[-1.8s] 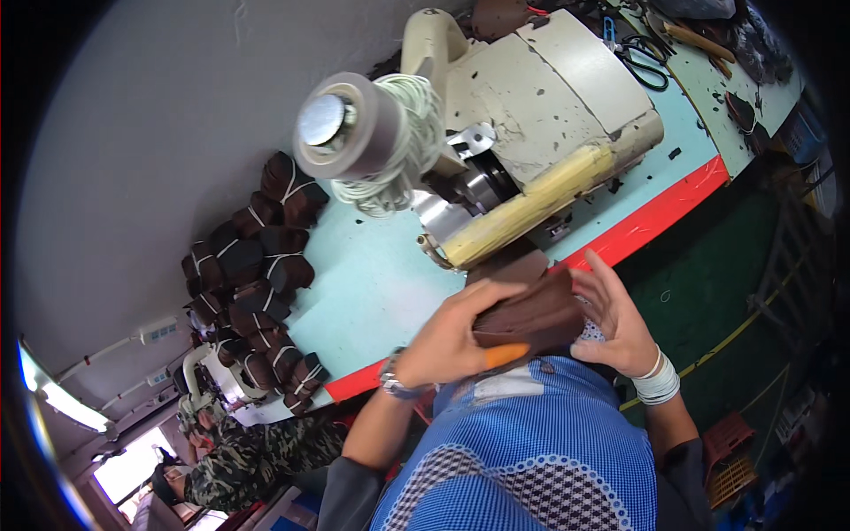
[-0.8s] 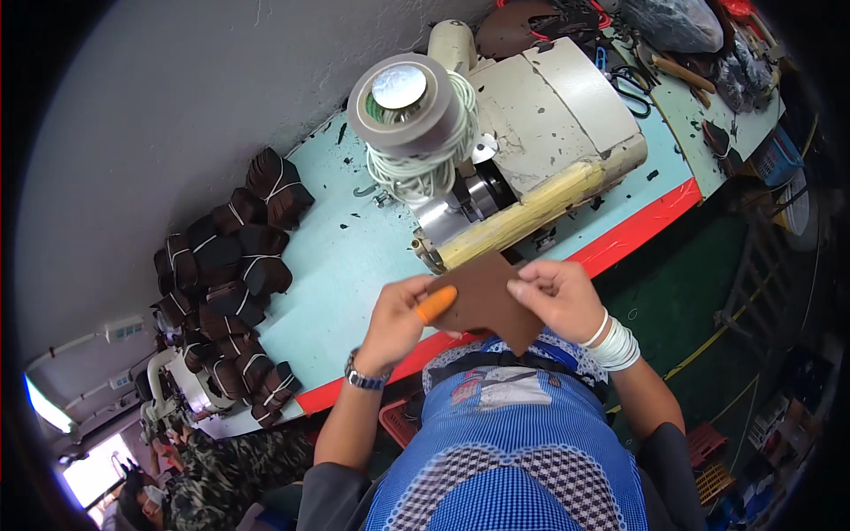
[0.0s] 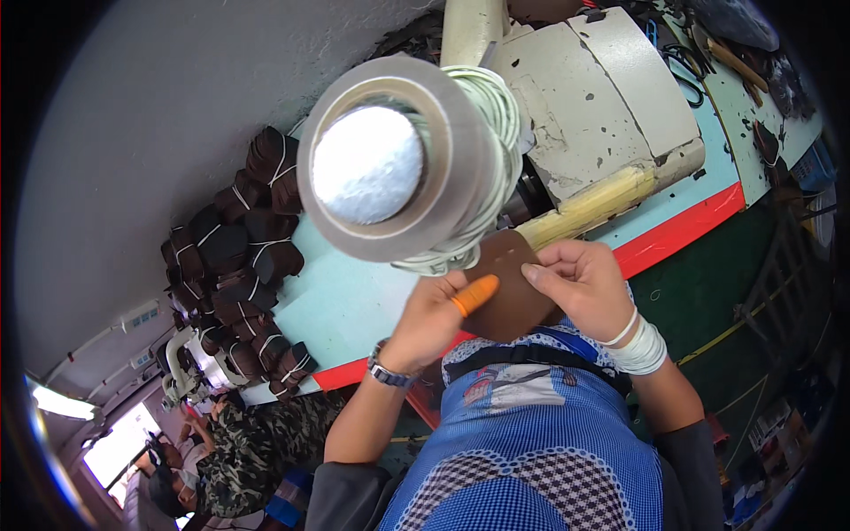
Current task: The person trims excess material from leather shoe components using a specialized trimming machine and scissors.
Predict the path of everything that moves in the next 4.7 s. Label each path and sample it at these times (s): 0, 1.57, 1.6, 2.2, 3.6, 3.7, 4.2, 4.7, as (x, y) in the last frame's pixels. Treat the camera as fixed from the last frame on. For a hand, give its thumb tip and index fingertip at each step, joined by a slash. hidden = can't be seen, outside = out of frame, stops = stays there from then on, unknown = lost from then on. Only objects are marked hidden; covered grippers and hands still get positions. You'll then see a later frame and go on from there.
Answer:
brown leather piece: (507, 285) (779, 83) hidden (612, 93) stops
brown leather piece: hidden hidden hidden (520, 309) (506, 269) (488, 255) (616, 97) (625, 107)
left hand: (490, 280)/(502, 286) (466, 312)/(455, 301) (467, 309)/(457, 301) (468, 302)/(474, 299) (487, 243)/(476, 243) (432, 235)/(439, 237) (485, 322)/(460, 298) (472, 313)/(480, 308)
right hand: (529, 267)/(526, 273) (650, 194)/(644, 161) (666, 178)/(663, 143) (545, 286)/(544, 281) (543, 236)/(521, 260) (536, 256)/(515, 278) (633, 164)/(629, 124) (549, 300)/(548, 290)

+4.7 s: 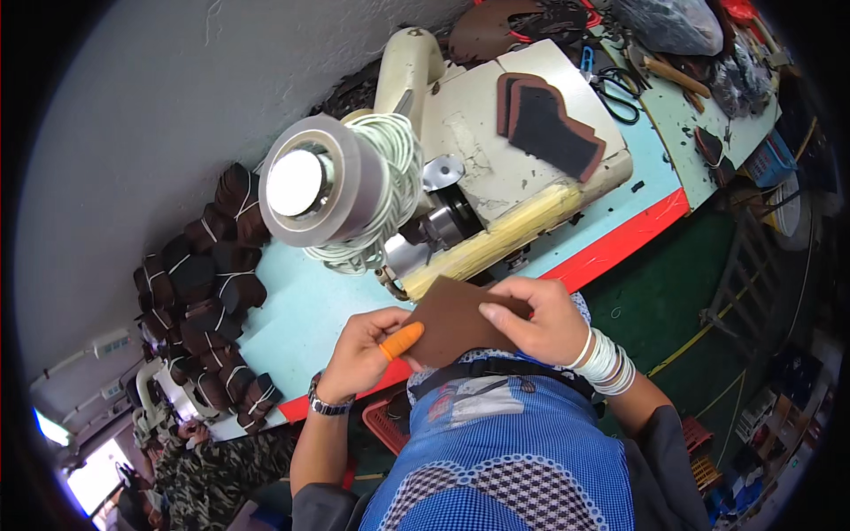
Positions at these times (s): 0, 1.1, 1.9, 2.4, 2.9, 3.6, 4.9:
brown leather piece: (458, 320) (435, 300) (479, 301) (423, 310) (463, 237) (568, 110) (541, 99)
left hand: (418, 332)/(426, 328) (385, 281)/(391, 297) (309, 275)/(301, 262) (393, 282)/(406, 287) (406, 260)/(401, 228) (403, 325)/(398, 324) (413, 328)/(406, 332)
right hand: (487, 313)/(487, 306) (463, 276)/(466, 282) (499, 287)/(501, 289) (445, 276)/(445, 290) (482, 252)/(489, 258) (534, 160)/(535, 145) (570, 161)/(571, 137)

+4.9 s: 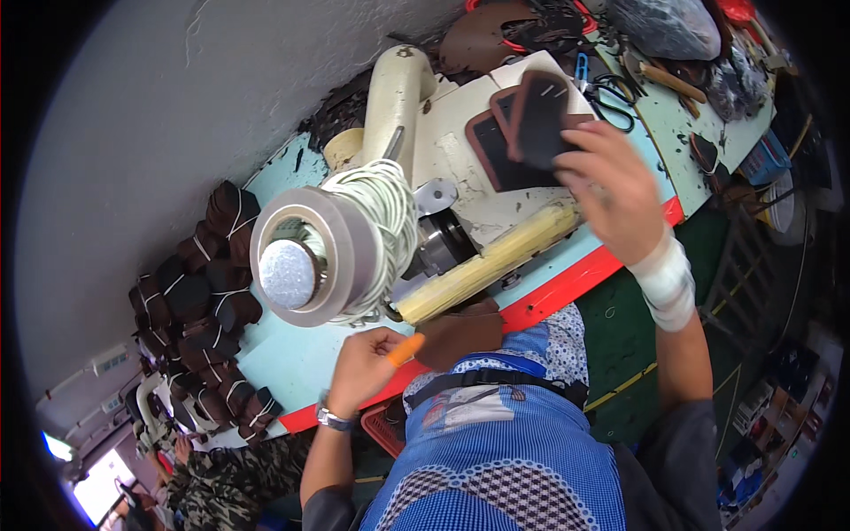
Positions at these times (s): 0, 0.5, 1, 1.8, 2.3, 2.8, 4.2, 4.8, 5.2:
brown leather piece: (545, 122) (546, 147) (544, 146) (544, 146) (544, 146) (544, 146) hidden hidden hidden
brown leather piece: hidden hidden (433, 319) (447, 338) (440, 306) (587, 115) (563, 149) (563, 149) hidden
brown leather piece: hidden hidden hidden hidden hidden hidden (456, 333) (438, 303) (544, 148)
left hand: (412, 345)/(405, 347) (421, 363)/(416, 350) (385, 285)/(395, 297) (414, 307)/(429, 306) (416, 289)/(414, 290) (408, 352)/(385, 335) (426, 318)/(440, 314) (404, 299)/(397, 290) (397, 342)/(382, 334)
right hand: (570, 183)/(572, 160) (559, 190)/(558, 138) (452, 298)/(461, 310) (469, 310)/(469, 315) (494, 282)/(468, 304) (584, 188)/(588, 150) (473, 303)/(472, 311) (487, 286)/(465, 310) (572, 191)/(573, 165)

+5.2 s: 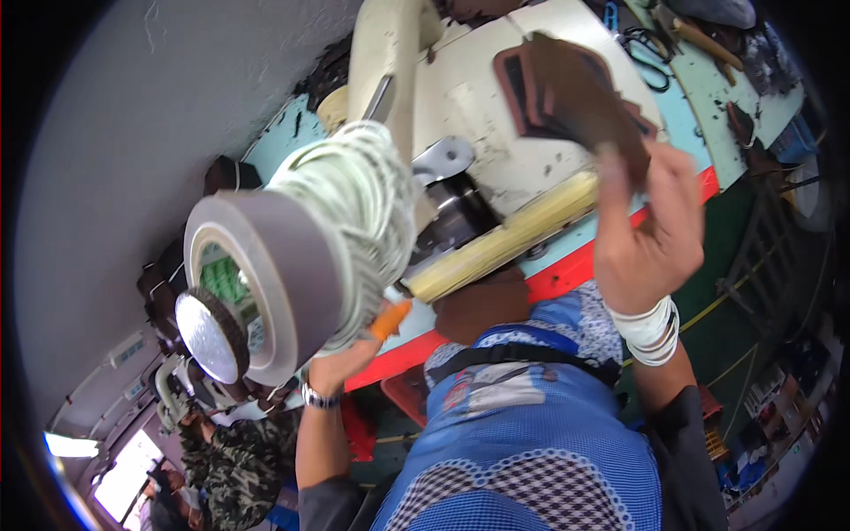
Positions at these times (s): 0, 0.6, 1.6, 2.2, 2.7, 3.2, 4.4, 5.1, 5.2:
brown leather piece: (584, 104) (608, 118) (601, 118) (601, 118) hidden hidden hidden hidden hidden
brown leather piece: hidden (466, 327) (493, 302) (456, 280) (607, 93) (609, 123) (609, 123) hidden hidden
brown leather piece: hidden hidden hidden hidden hidden (469, 308) (466, 299) (604, 127) (604, 127)
round silver machine knob: (209, 336) (209, 336) (209, 336) (209, 336) (209, 336) (209, 336) (209, 336) (209, 336) (250, 252)
left hand: (409, 319)/(393, 309) (432, 345)/(434, 332) (466, 308)/(473, 324) (431, 272)/(420, 257) (449, 326)/(423, 319) (432, 311)/(436, 317) (440, 268)/(429, 256) (243, 474)/(150, 278) (260, 358)/(217, 235)
right hand: (613, 158)/(615, 126) (595, 174)/(627, 108) (507, 274)/(509, 283) (495, 261)/(483, 289) (613, 162)/(615, 125) (500, 306)/(499, 301) (504, 262)/(482, 274) (566, 259)/(576, 226) (549, 258)/(557, 248)

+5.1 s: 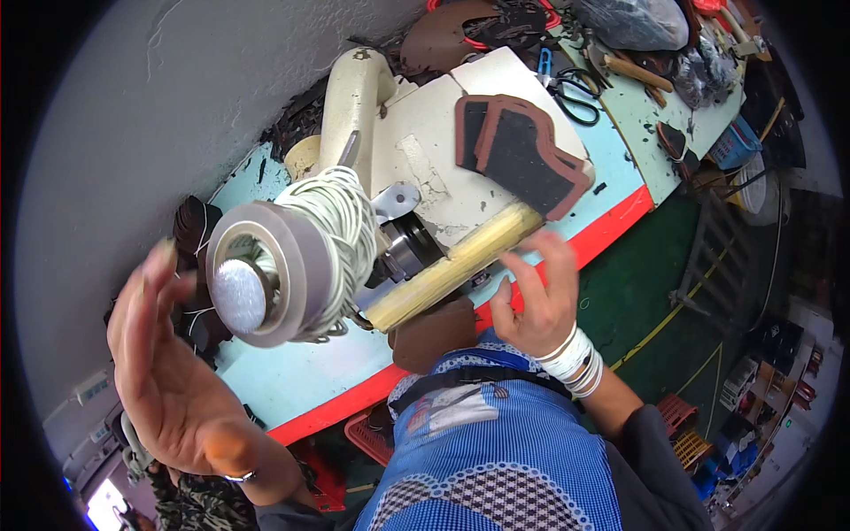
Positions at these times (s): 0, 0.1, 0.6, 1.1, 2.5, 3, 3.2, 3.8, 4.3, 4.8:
brown leather piece: hidden hidden hidden hidden (399, 328) (410, 337) (391, 341) (442, 232) (532, 156) (543, 148)
round silver machine knob: (240, 295) (225, 290) (212, 293) stops
left hand: (229, 454)/(148, 280) (253, 335)/(218, 241) (235, 343)/(187, 255) (423, 349)/(384, 327) (358, 300)/(369, 316) (381, 321)/(397, 330) (361, 300)/(377, 303) (326, 308)/(317, 318) (378, 361)/(349, 342) (378, 351)/(381, 345)
right hand: (510, 280)/(516, 248) (496, 285)/(503, 275) (459, 286)/(469, 284) (472, 280)/(480, 280) (411, 294)/(425, 302) (429, 319)/(431, 328) (411, 303)/(411, 317) (450, 263)/(457, 264) (519, 192)/(547, 131) (439, 335)/(441, 325)

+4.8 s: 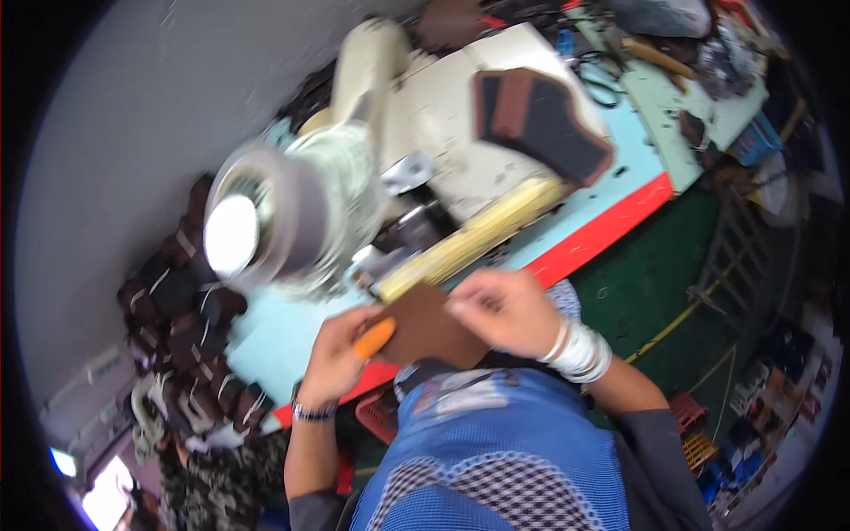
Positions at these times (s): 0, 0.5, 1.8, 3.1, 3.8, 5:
brown leather piece: (425, 327) (447, 272) (522, 159) (545, 124) (545, 124) hidden
brown leather piece: hidden hidden hidden (454, 248) (439, 295) (583, 123)
left hand: (389, 325)/(393, 320) (384, 273)/(400, 280) (371, 301)/(365, 309) (405, 287)/(405, 309) (408, 269)/(412, 279) (377, 278)/(386, 286)
right hand: (451, 312)/(454, 302) (450, 242)/(462, 236) (522, 204)/(525, 184) (449, 245)/(459, 231) (467, 250)/(449, 278) (460, 272)/(457, 282)

